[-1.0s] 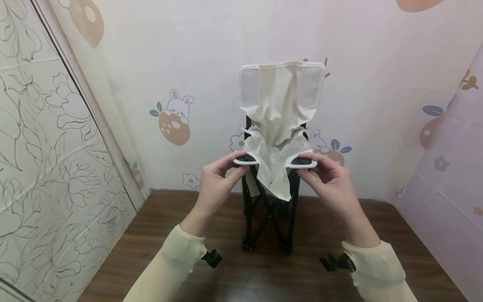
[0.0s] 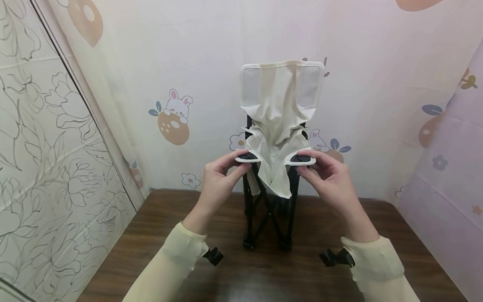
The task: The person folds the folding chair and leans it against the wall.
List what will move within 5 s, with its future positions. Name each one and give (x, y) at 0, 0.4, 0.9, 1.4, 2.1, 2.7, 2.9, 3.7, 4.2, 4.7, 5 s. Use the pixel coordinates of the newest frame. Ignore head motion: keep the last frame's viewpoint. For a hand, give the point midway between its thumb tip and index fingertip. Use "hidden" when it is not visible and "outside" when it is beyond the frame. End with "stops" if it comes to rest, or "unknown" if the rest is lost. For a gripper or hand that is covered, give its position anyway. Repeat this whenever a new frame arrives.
right hand: (307, 163) (306, 162) (305, 162) (303, 161) (303, 161) (301, 160) stops

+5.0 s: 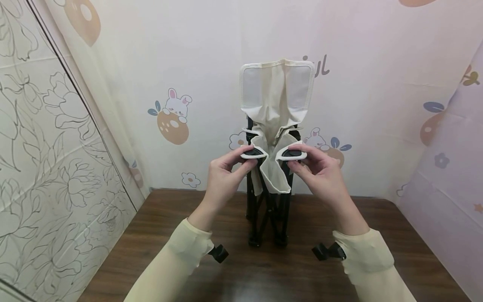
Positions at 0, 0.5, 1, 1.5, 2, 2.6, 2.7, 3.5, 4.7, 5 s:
right hand: (298, 158) (296, 158) (295, 157) (295, 157) (294, 156) (292, 156) (292, 156) (290, 155) stops

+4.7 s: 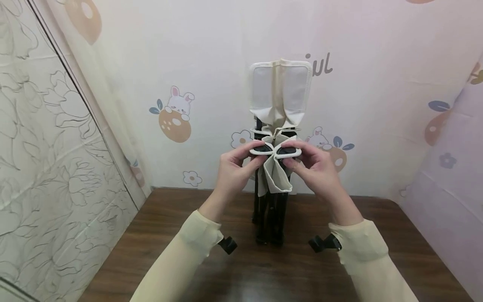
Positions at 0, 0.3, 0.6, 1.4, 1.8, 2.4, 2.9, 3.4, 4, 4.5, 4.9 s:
left hand: (272, 151) (273, 150) (273, 150) (265, 148) (258, 153) (251, 184) (256, 211) (257, 222) (262, 233) (262, 240) (262, 241)
right hand: (292, 155) (292, 154) (292, 154) (299, 156) (307, 162) (304, 197) (295, 220) (291, 231) (289, 240) (290, 243) (289, 244)

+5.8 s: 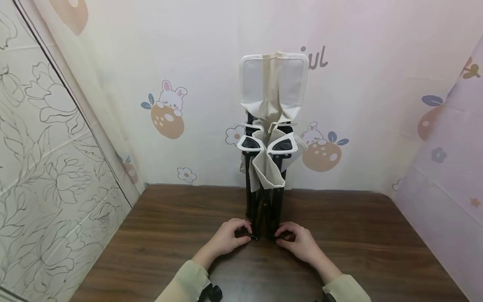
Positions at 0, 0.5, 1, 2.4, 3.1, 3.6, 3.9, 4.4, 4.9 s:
cream folding chair with black frame: (267, 143) (268, 143) (267, 144) (268, 139) (269, 137) stops
left hand: (258, 238) (258, 238) (258, 237) (258, 228) (259, 224) (259, 222) (258, 221) (258, 219) (258, 217)
right hand: (284, 240) (285, 240) (284, 240) (284, 231) (284, 227) (283, 226) (283, 224) stops

